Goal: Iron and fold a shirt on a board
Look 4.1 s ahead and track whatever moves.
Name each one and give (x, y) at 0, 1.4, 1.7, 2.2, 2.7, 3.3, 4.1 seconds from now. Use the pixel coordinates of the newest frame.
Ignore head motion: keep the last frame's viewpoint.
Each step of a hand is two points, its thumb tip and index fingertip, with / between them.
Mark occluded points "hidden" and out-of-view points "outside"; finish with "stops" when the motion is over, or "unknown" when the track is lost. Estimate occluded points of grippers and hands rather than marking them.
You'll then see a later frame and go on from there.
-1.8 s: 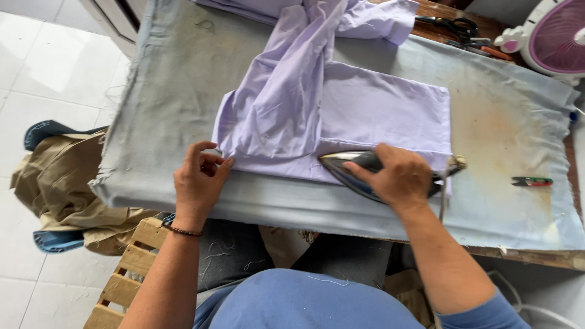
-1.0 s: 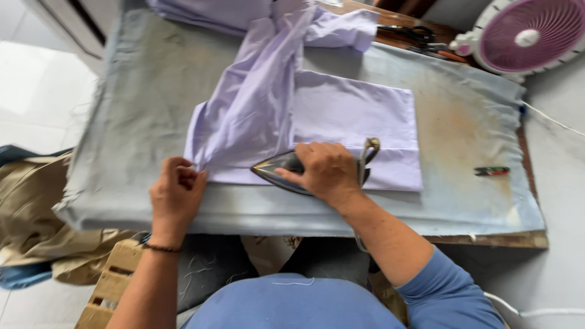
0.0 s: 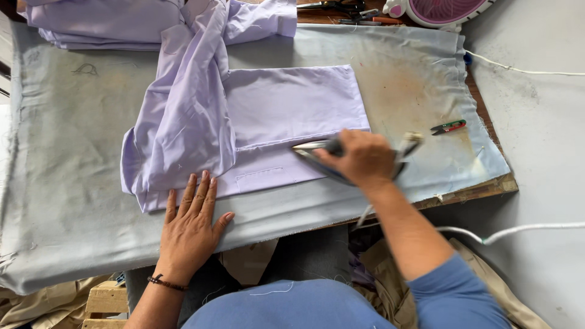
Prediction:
gray electric iron: (346, 159) (414, 139) stops
lavender long-sleeved shirt: (238, 123) (221, 125) (235, 128) (240, 125) (250, 133) (249, 128) (251, 133)
left hand: (231, 215)/(213, 180) (185, 192)/(183, 180) (184, 191)/(182, 180) (160, 185)/(147, 168) (172, 190)/(166, 183) (174, 190)/(171, 178) (170, 199)/(178, 198)
right hand: (315, 150)/(343, 146) outside outside (299, 30)/outside (357, 152)/(361, 153) (242, 186)/(247, 149) (363, 136)/(375, 144)

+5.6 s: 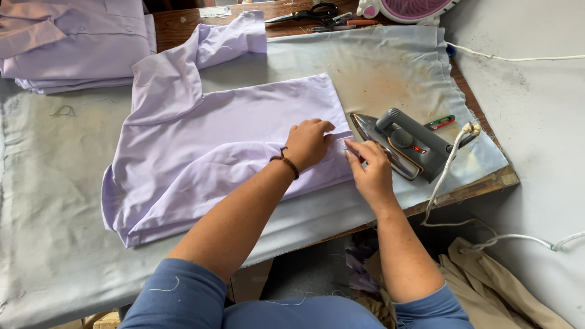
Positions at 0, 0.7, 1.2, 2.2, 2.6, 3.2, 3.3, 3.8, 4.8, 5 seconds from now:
gray electric iron: (402, 144) (402, 140) (397, 136) (253, 162) (232, 180) (206, 189) (244, 178) (262, 161) (384, 114) (391, 116)
left hand: (330, 137)/(332, 132) (261, 180)/(248, 146) (225, 198)/(203, 165) (188, 223)/(163, 194) (159, 228)/(146, 205) (118, 237)/(93, 223) (129, 226)/(115, 210) (204, 205)/(183, 175) (196, 202)/(178, 175) (185, 163)/(168, 138)
right hand: (345, 152)/(345, 141) (390, 129)/(411, 102) (371, 126)/(410, 113) (213, 162)/(243, 147) (199, 197)/(220, 173) (180, 209)/(188, 182) (209, 190)/(231, 168) (227, 156)/(256, 143) (365, 87)/(380, 65) (250, 152)/(245, 116)

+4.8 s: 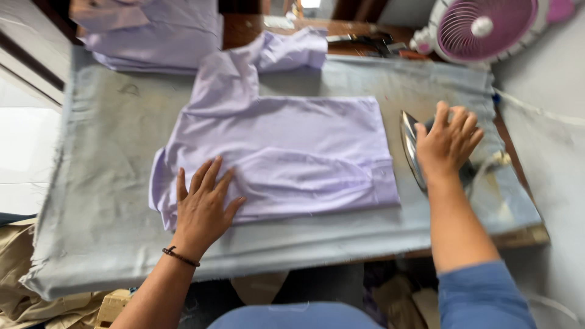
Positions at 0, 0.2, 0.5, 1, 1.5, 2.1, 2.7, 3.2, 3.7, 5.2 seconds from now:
lavender long-sleeved shirt: (279, 154) (279, 154) (279, 154) (279, 154) (278, 157) (278, 175) (278, 178) (281, 172) (279, 172) (271, 173)
left hand: (242, 199)/(232, 170) (238, 160)/(230, 135) (205, 116)/(202, 111) (164, 68)/(167, 65) (202, 78)/(195, 75) (190, 169)/(187, 146) (188, 164)/(182, 148) (227, 107)/(220, 99) (257, 145)/(244, 120) (268, 100)/(257, 95)
right hand: (419, 125)/(442, 108) (302, 163)/(304, 128) (330, 127)/(337, 111) (348, 115)/(353, 103) (370, 118)/(375, 111) (388, 152)/(385, 155) (405, 154)/(393, 161) (341, 153)/(344, 149) (291, 115)/(287, 94) (311, 64)/(311, 54)

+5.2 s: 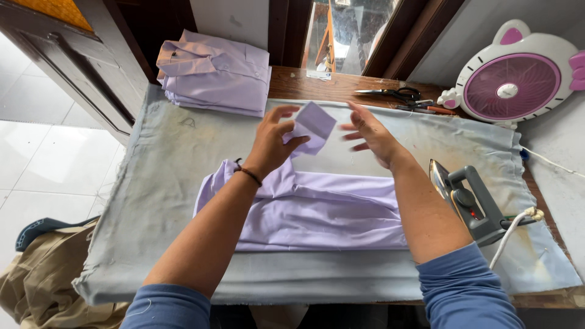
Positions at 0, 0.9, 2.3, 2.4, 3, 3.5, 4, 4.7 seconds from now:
lavender long-sleeved shirt: (306, 206) (285, 233) (306, 228) (304, 227) (303, 231) (297, 231) (289, 243) (318, 226)
left hand: (308, 139)/(298, 134) (334, 269)/(336, 273) (216, 167)/(223, 153) (215, 166)/(228, 155) (215, 170)/(228, 166) (212, 167)/(229, 167) (239, 164)/(249, 159) (253, 200)/(256, 200)
right hand: (351, 111)/(348, 101) (362, 232)/(356, 202) (418, 297)/(394, 278) (439, 297)/(395, 271) outside outside outside (439, 247)/(438, 234)

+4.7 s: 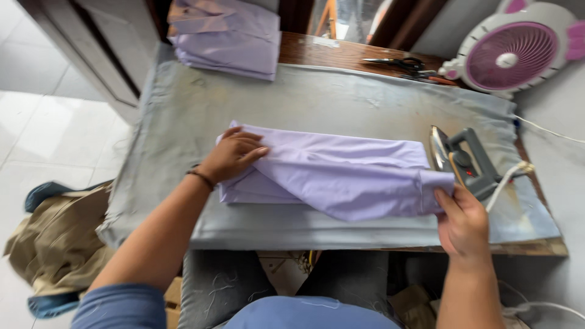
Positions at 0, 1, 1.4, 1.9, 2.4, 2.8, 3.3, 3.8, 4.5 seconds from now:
lavender long-sleeved shirt: (329, 174) (317, 174) (310, 172) stops
left hand: (265, 152)/(267, 155) (253, 142)/(250, 131) (306, 144)/(305, 134) (320, 175)/(305, 140) (261, 143)/(253, 127) (356, 178)/(360, 150) (362, 186)/(362, 164) stops
right hand: (438, 193)/(438, 182) (406, 153)/(419, 139) (363, 148)/(373, 131) (377, 159)/(390, 141) (379, 160)/(390, 143) (373, 145)/(375, 144) (369, 148)/(370, 148) (360, 145)/(364, 146) (479, 185)/(480, 187)

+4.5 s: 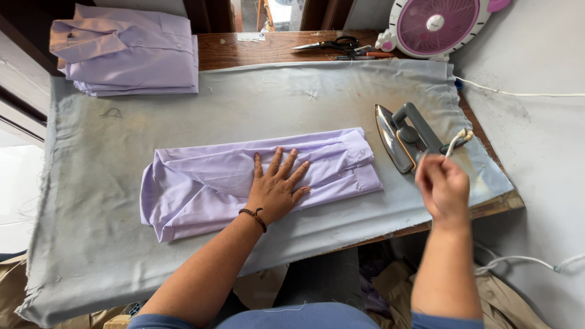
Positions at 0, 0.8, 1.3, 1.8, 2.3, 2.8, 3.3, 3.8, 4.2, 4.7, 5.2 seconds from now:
gray electric iron: (409, 138) (409, 138) (409, 138) (408, 136) (411, 130) (333, 162) (331, 168) (296, 169) (235, 172) (237, 180) (188, 172)
left hand: (310, 188)/(308, 164) (311, 188)/(309, 162) (310, 188)/(308, 163) (317, 185)/(311, 162) (197, 166)/(198, 161) (225, 176)/(209, 155) (219, 172)/(206, 154) (218, 172)/(204, 154) (151, 178)/(134, 164) (140, 183)/(131, 177) (145, 185)/(135, 179)
right hand: (427, 159)/(428, 161) (313, 144)/(314, 142) (423, 169)/(418, 187) (404, 131)/(417, 113) (415, 108)/(423, 94) (313, 139)/(330, 133) (311, 144)/(330, 137) (267, 148)/(290, 137) (203, 161)/(219, 145) (203, 163)/(226, 148) (151, 153)/(169, 140)

